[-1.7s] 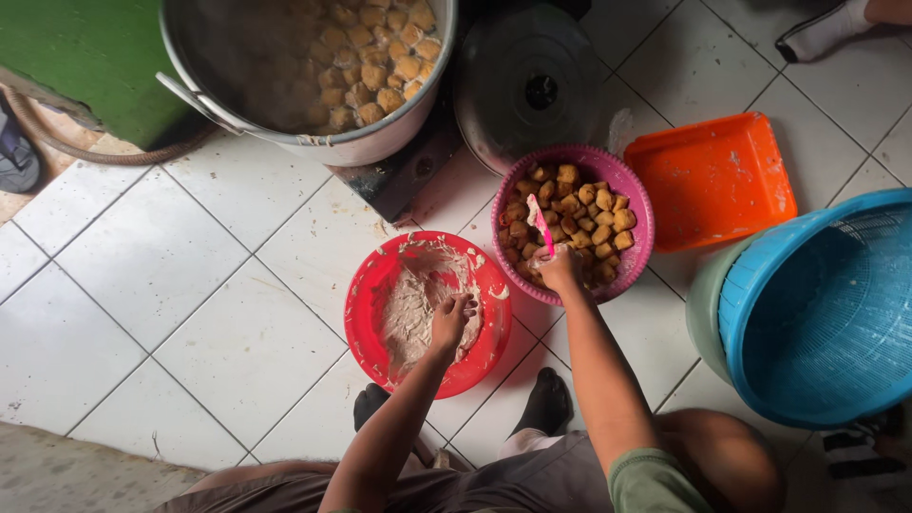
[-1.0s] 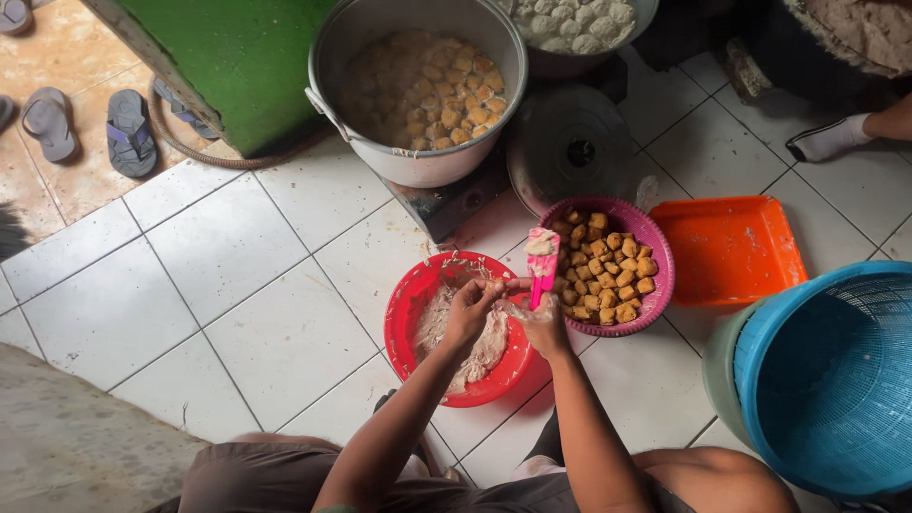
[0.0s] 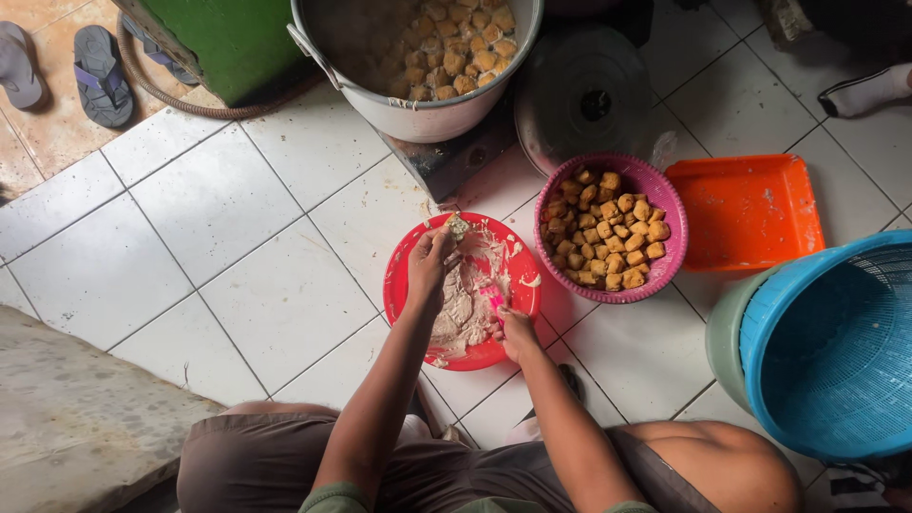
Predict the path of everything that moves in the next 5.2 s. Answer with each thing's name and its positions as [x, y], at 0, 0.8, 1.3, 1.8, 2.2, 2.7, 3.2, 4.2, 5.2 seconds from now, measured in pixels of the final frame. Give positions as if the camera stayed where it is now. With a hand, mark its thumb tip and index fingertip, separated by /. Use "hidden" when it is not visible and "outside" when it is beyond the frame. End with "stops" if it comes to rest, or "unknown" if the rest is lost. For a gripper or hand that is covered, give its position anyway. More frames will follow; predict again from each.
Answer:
pink plastic spatula: [496, 301] [463, 272] [501, 237] [541, 223] [545, 228] [501, 242] [552, 223] [661, 226] [553, 238]
fried tofu cube: [456, 227] [425, 237] [470, 209] [491, 197] [464, 206] [456, 215] [442, 144] hidden hidden
left hand: [442, 231]/[452, 231] [414, 238]/[422, 240] [463, 221]/[467, 215] [486, 225]/[485, 184] [472, 221]/[467, 199] [461, 225]/[459, 205] [443, 129]/[455, 149] [571, 261]/[567, 246] [527, 262]/[521, 245]
right hand: [495, 301]/[487, 300] [473, 287]/[466, 285] [524, 263]/[513, 252] [561, 233]/[559, 215] [567, 244]/[563, 224] [538, 264]/[513, 256] [563, 244]/[539, 244] [646, 251]/[628, 244] [525, 269]/[532, 265]

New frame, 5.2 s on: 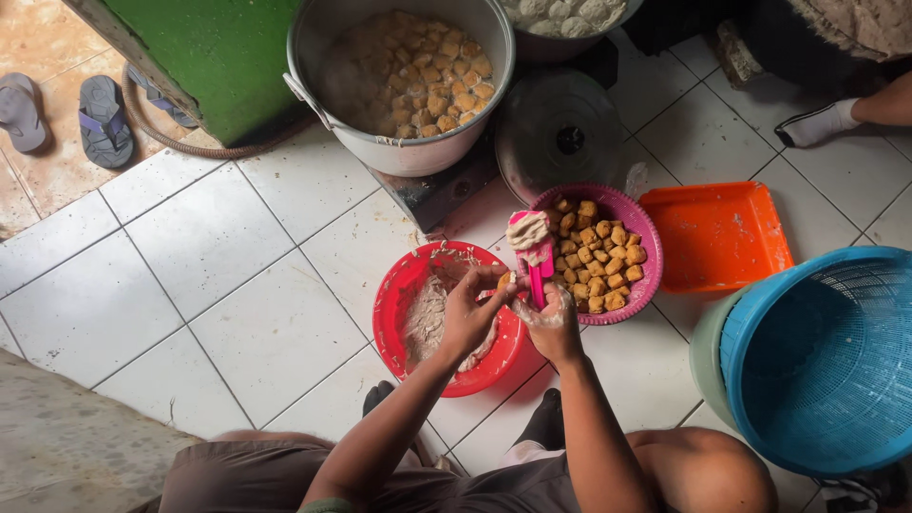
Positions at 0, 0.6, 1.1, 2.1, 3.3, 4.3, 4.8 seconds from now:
pink plastic spatula: [534, 265] [565, 254] [530, 277] [530, 270] [553, 258] [572, 269] [572, 244]
fried tofu cube: [507, 282] [518, 298] [473, 267] [493, 251] [441, 192] hidden hidden
left hand: [511, 288]/[505, 273] [501, 288]/[518, 280] [475, 263]/[477, 264] [495, 280]/[491, 243] [453, 187]/[452, 199] [496, 325]/[499, 320] [506, 291]/[510, 280]
right hand: [509, 295]/[516, 291] [542, 292]/[546, 285] [543, 287]/[516, 299] [538, 282]/[540, 264] [556, 273]/[538, 269] [566, 298]/[578, 289] [540, 267]/[537, 264]

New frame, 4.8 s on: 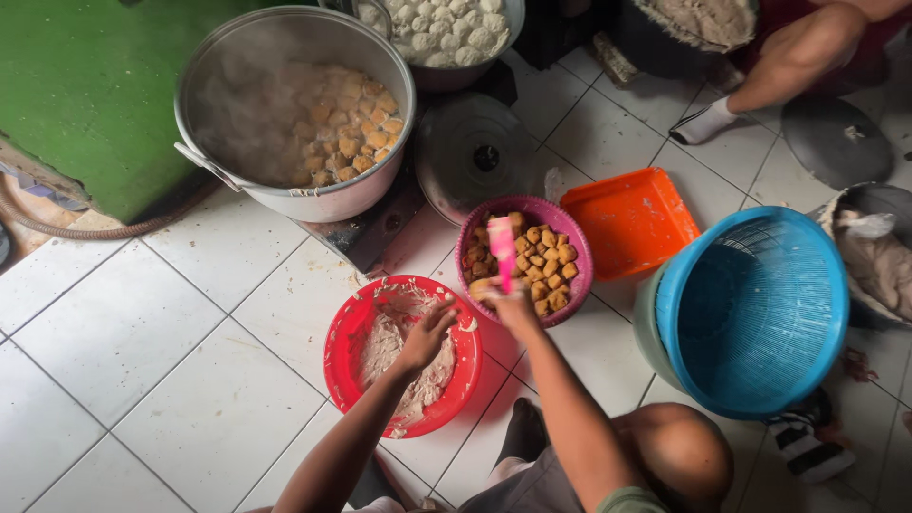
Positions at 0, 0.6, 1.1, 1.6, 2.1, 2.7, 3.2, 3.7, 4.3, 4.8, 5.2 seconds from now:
pink plastic spatula: [504, 256] [448, 333] [447, 343] [414, 355] [410, 335] [464, 290] [492, 279] [475, 300] [498, 306] [465, 314] [464, 341]
fried tofu cube: [482, 289] [400, 320] [367, 312] [351, 322] [344, 326] [453, 329] [459, 317] [433, 300] [440, 300] [413, 300] [375, 252]
left hand: [452, 314]/[455, 302] [397, 302]/[405, 305] [361, 308]/[364, 298] [336, 315]/[344, 308] [330, 316]/[328, 309] [450, 327]/[452, 315] [452, 316]/[457, 318] [443, 312]/[432, 281] [449, 315]/[445, 283] [420, 313]/[414, 285] [386, 262]/[372, 239]
right hand: [480, 284]/[476, 282] [444, 341]/[438, 338] [443, 353]/[436, 355] [409, 358]/[400, 359] [418, 350]/[414, 352] [457, 343]/[466, 329] [484, 321]/[487, 317] [503, 315]/[491, 301] [515, 312]/[509, 291] [492, 335]/[482, 324] [483, 345]/[465, 365]

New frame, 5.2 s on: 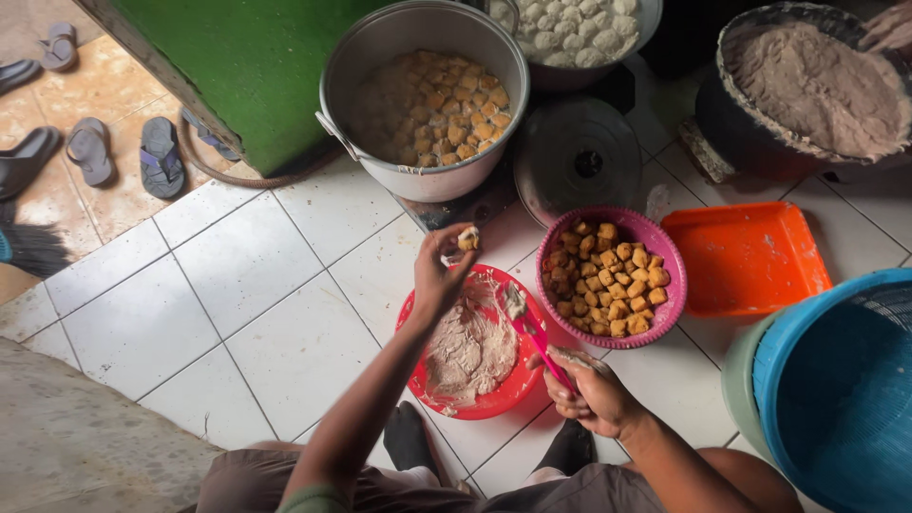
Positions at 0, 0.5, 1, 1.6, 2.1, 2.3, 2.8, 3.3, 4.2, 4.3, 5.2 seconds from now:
pink plastic spatula: [537, 343] [599, 324] [638, 314] [620, 295] [545, 246] [534, 248] [532, 254] [520, 278] [539, 285] [545, 280] [625, 261]
fried tofu cube: hidden hidden hidden [570, 303] [527, 277] [507, 280] [505, 285] [477, 261] [466, 257] [467, 258] hidden
left hand: [476, 250]/[467, 226] [477, 182]/[468, 151] [572, 295]/[574, 278] [574, 304]/[569, 307] [518, 297]/[513, 274] [503, 289]/[498, 272] [489, 283]/[503, 281] [477, 266]/[479, 263] [482, 270]/[474, 248] [477, 270]/[468, 245] [467, 92]/[447, 60]
right hand: [555, 351]/[534, 367] [611, 344]/[589, 350] [648, 339]/[626, 345] [593, 333]/[598, 325] [537, 277]/[531, 280] [517, 281]/[514, 292] [523, 283]/[515, 287] [527, 297]/[502, 303] [552, 301]/[551, 286] [555, 293]/[556, 284] [592, 282]/[591, 284]

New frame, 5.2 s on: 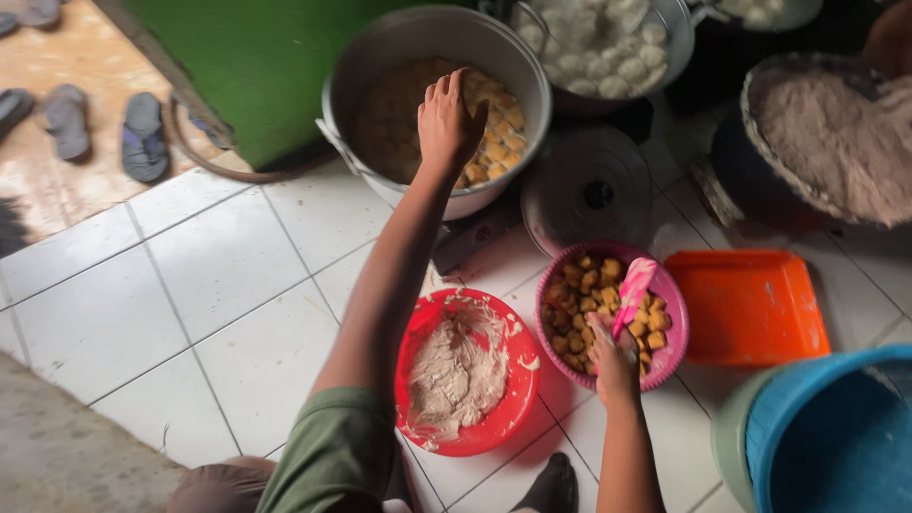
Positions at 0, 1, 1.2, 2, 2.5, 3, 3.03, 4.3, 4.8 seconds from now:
pink plastic spatula: [630, 299] [571, 308] [546, 319] [486, 370] [501, 341] [494, 327] [494, 326] [519, 313] [501, 294]
fried tofu cube: hidden [531, 326] [492, 330] [441, 317] [471, 337] [468, 342] [470, 341] [475, 276] [478, 256]
left hand: [486, 107]/[468, 71] [517, 338]/[519, 322] [497, 329]/[505, 326] [448, 310]/[440, 310] [488, 330]/[472, 340] [476, 333]/[484, 337] [477, 332]/[484, 337] [482, 283]/[481, 267] [485, 265]/[483, 247]
right hand: [593, 317]/[592, 318] [533, 325]/[531, 318] [515, 338]/[526, 329] [485, 368]/[479, 370] [481, 355]/[485, 353] [481, 333]/[477, 337] [481, 335]/[478, 336] [529, 327]/[532, 312] [512, 317]/[501, 305]

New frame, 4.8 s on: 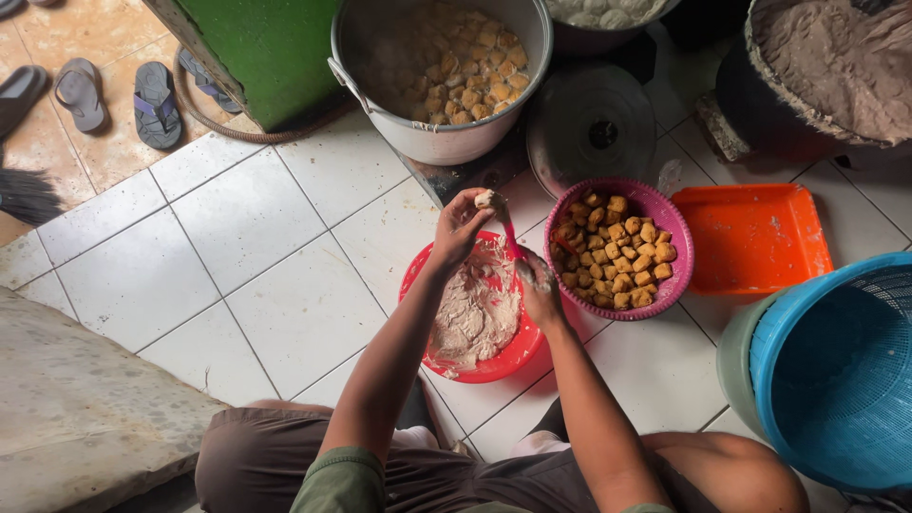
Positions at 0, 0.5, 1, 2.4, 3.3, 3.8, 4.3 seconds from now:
pink plastic spatula: [510, 238] [495, 280] [485, 303] [500, 258] [513, 237] [516, 247] [525, 239]
fried tofu cube: [486, 200] [453, 66] hidden hidden hidden hidden hidden
fried tofu cube: hidden hidden hidden [488, 287] [482, 223] [492, 213] [500, 212]
left hand: [494, 208]/[490, 191] [459, 74]/[441, 48] [579, 260]/[582, 238] [473, 272]/[482, 272] [481, 226]/[476, 227] [481, 220]/[493, 206] [497, 234]/[498, 206]
right hand: [521, 259]/[510, 249] [499, 299]/[489, 288] [492, 315]/[486, 333] [486, 279]/[481, 275] [518, 257]/[507, 272] [523, 257]/[524, 246] [536, 251]/[540, 241]

